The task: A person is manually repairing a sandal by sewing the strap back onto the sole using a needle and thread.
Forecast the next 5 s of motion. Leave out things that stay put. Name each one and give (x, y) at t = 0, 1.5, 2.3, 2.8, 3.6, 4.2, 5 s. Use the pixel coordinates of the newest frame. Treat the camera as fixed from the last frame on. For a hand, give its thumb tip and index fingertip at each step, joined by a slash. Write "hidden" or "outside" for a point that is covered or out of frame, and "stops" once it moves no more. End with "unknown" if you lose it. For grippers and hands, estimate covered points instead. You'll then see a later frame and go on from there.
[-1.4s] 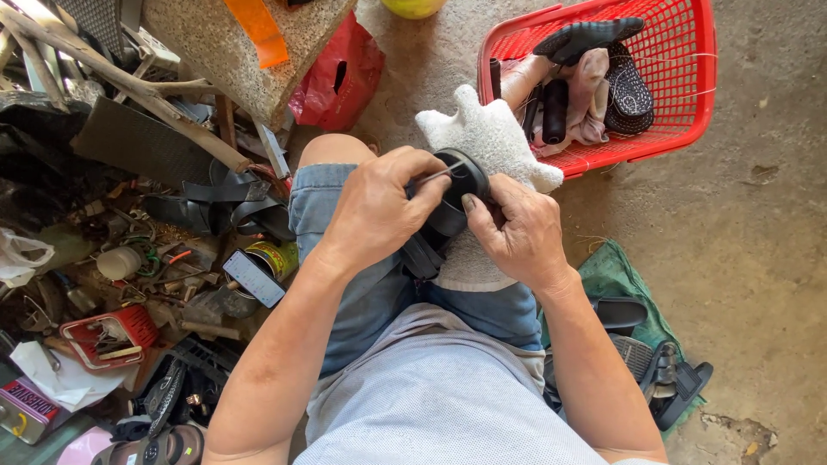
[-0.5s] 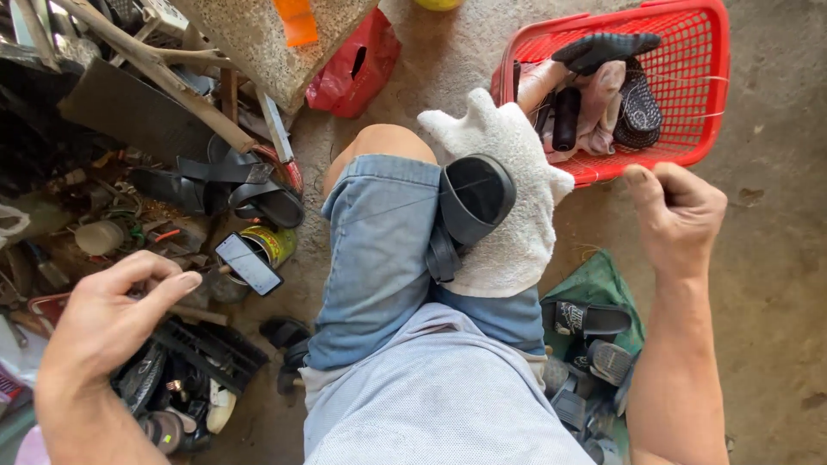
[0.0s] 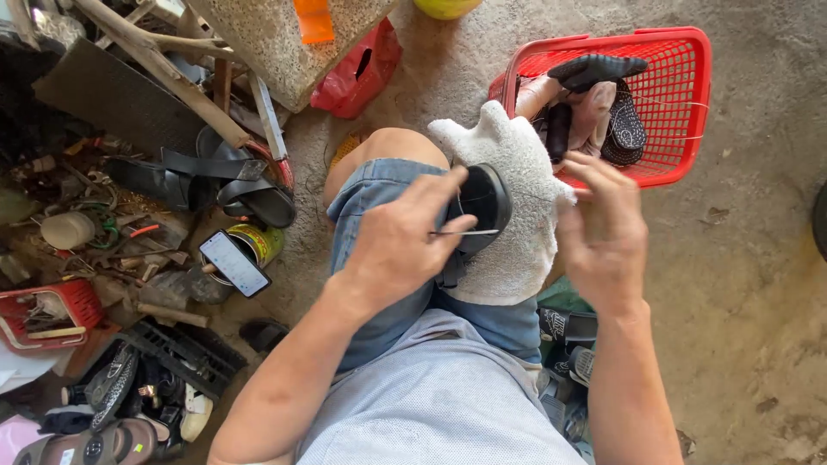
black strapped sandal: (473, 222) (479, 211) (525, 303) (512, 300) (515, 293) (520, 277) (446, 287)
sewing awl with metal needle: (452, 232) (498, 248) (452, 262) (553, 232) (575, 214) (580, 210) (460, 188)
thin black thread: hidden (456, 190) hidden hidden hidden hidden (533, 168)
left hand: (471, 218)/(470, 169) (494, 223)/(519, 206) (445, 276)/(465, 234) (508, 262)/(544, 229) (532, 242)/(568, 215) (529, 244)/(569, 216) (411, 205)/(464, 186)
right hand: (558, 192)/(567, 156) (512, 222)/(521, 235) (584, 219)/(570, 240) (573, 234)/(562, 246) (574, 228)/(554, 240) (565, 240)/(573, 228) (478, 215)/(494, 189)

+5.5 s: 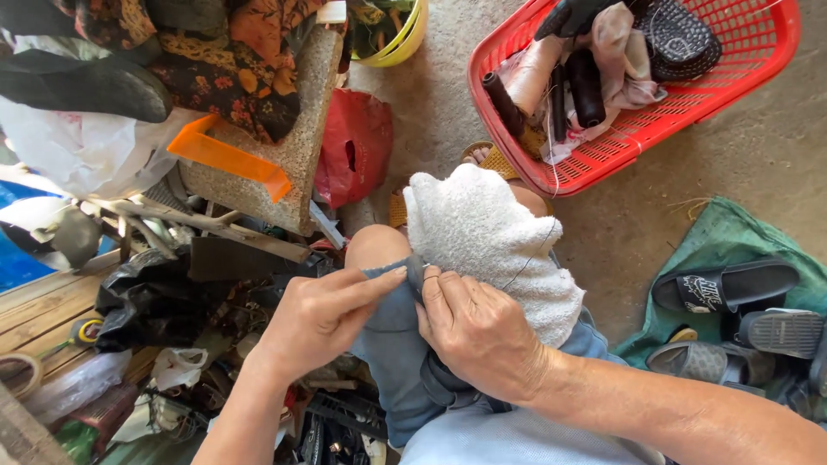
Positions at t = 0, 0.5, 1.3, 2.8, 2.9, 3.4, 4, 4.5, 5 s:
black strapped sandal: (439, 362) (447, 332) (425, 321) (442, 360) (436, 351) (458, 332) (453, 331) (437, 339) (446, 345)
thin black thread: (521, 269) (521, 269) (521, 269) (521, 269) (521, 269) (522, 178) (512, 204) (496, 208) hidden
left hand: (372, 306)/(401, 275) (378, 297)/(388, 282) (400, 279)/(379, 302) (383, 304)/(413, 266) (383, 301)/(410, 272) (375, 317)/(391, 288) (394, 305)/(403, 282) (404, 295)/(402, 287) (418, 293)/(404, 306)
right hand: (428, 294)/(429, 269) (630, 177)/(661, 149) (415, 304)/(427, 265) (430, 293)/(437, 266) (421, 300)/(434, 265) (441, 248)/(442, 239) (522, 271)/(515, 281) (448, 282)/(429, 261) (437, 283)/(439, 281)

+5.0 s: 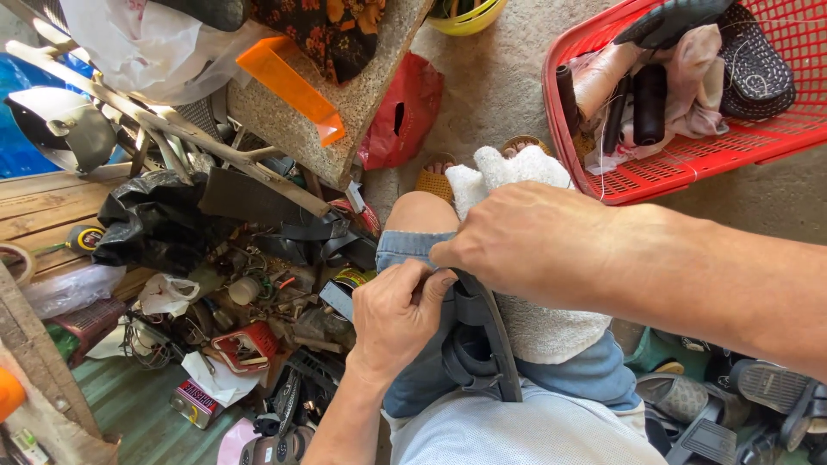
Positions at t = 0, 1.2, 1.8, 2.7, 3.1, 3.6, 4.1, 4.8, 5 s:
black strapped sandal: (481, 325) (458, 318) (462, 322) (477, 303) (488, 309) (488, 309) (483, 309) (498, 303) (500, 297)
sewing awl with metal needle: hidden (392, 270) hidden hidden hidden (436, 293) (413, 292) (425, 279) (428, 276)
thin black thread: hidden (506, 231) (437, 272) (393, 279) (421, 271) (511, 228) (473, 237) hidden hidden
left hand: (453, 271)/(433, 282) (406, 290)/(391, 304) (425, 309)/(419, 321) (336, 367)/(332, 376) (259, 355)/(264, 358) (431, 276)/(425, 231) (428, 288)/(442, 269) (430, 287)/(444, 259) (415, 307)/(415, 277)
right hand: (477, 264)/(479, 263) (597, 225)/(569, 206) (472, 301)/(481, 239) (469, 288)/(492, 248) (602, 191)/(610, 198) (530, 218)/(538, 174) (506, 270)/(486, 239) (483, 273)/(531, 298) (473, 295)/(494, 257)

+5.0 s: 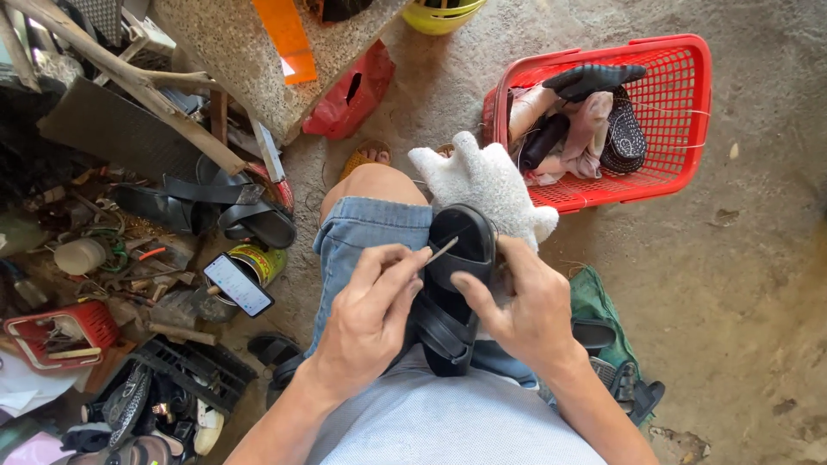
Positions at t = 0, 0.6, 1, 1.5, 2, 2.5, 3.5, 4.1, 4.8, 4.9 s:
black strapped sandal: (455, 289) (458, 286) (455, 287) (450, 287) (458, 290) (445, 297) (465, 311) (461, 314) (457, 301) (457, 301)
sewing awl with metal needle: (438, 253) (465, 238) (463, 237) (463, 230) hidden hidden hidden (382, 274) (429, 249) (406, 242)
thin black thread: hidden hidden hidden hidden hidden (542, 206) hidden (409, 256) (515, 218) (517, 222)
left hand: (415, 286)/(427, 252) (428, 276)/(453, 241) (425, 272)/(448, 239) (414, 263)/(457, 228) (421, 246)/(468, 222) (391, 248)/(422, 228) (459, 248)/(460, 237) (415, 291)/(351, 311) (424, 247)/(392, 291) (421, 252)/(403, 275)
right hand: (461, 280)/(485, 245) (478, 258)/(485, 246) (473, 257)/(478, 236) (465, 255)/(480, 238) (462, 262)/(486, 237) (603, 182)/(636, 164) (505, 253)/(478, 208) (516, 235)/(433, 227) (556, 222)/(538, 200) (567, 228)/(557, 232)

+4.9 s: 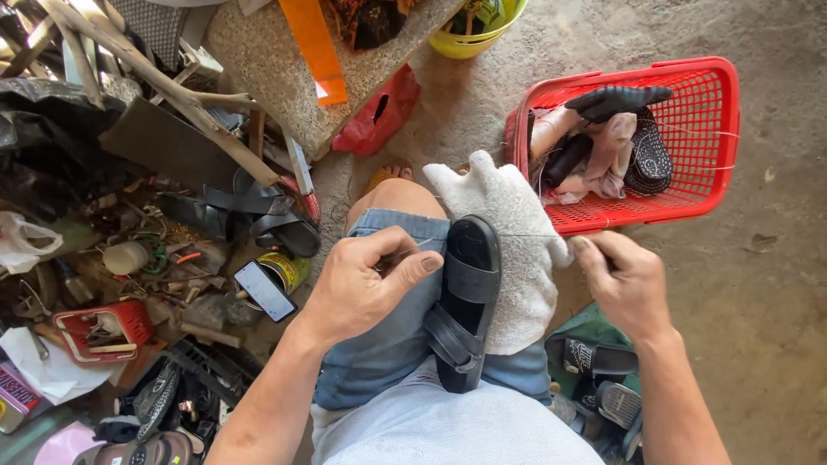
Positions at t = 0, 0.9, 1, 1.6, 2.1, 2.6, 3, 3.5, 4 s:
sewing awl with metal needle: (420, 244) hidden hidden (478, 231) (463, 258) (448, 286) (436, 307) hidden hidden
thin black thread: (530, 235) (471, 245) (470, 244) (465, 250) (460, 255) (421, 253) (417, 248) (409, 271) (533, 250)
left hand: (433, 254)/(415, 276) (457, 258)/(442, 263) (456, 241)/(447, 236) (471, 238)/(463, 238) (394, 331)/(392, 335) (225, 327)/(218, 301) (422, 286)/(431, 253) (147, 346)/(161, 362) (317, 233)/(318, 220)
right hand: (581, 246)/(571, 249) (476, 284)/(500, 262) (478, 281)/(506, 273) (477, 278)/(504, 274) (480, 277)/(506, 272) (531, 265)/(538, 271) (533, 261)/(541, 266) (533, 259)/(539, 267) (606, 275)/(614, 277)

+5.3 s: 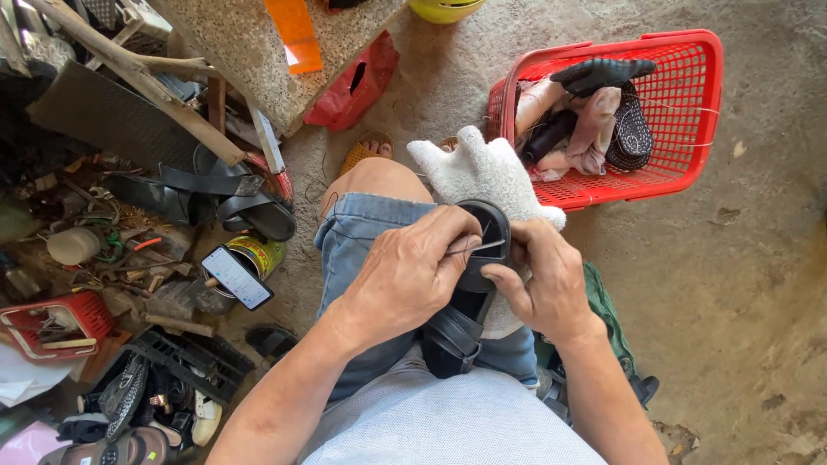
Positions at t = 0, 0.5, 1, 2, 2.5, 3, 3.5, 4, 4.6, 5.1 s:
black strapped sandal: (465, 289) (467, 294) (458, 278) (500, 310) (472, 296) (456, 311) (451, 319) (438, 315) stops
sewing awl with metal needle: (478, 248) (489, 256) (224, 230) (513, 226) (478, 223) (463, 229) (440, 232) (414, 227) (422, 238) (428, 246)
thin black thread: hidden hidden (393, 208) (393, 208) (393, 208) (393, 208) hidden hidden (551, 206) (556, 212)
left hand: (471, 239)/(474, 240) (477, 237)/(483, 240) (221, 277)/(221, 246) (465, 266)/(501, 227) (424, 256)/(470, 216) (410, 256)/(455, 226) (414, 238)/(435, 226) (392, 238)/(418, 226) (452, 239)/(456, 229) (446, 262)/(400, 267)
right hand: (480, 268)/(498, 232) (479, 288)/(503, 285) (487, 255)/(499, 262) (525, 241)/(530, 266) (488, 243)/(499, 234) (465, 254)/(481, 230) (528, 249)/(524, 238) (506, 237)/(511, 225) (492, 241)/(478, 217) (514, 249)/(507, 229)

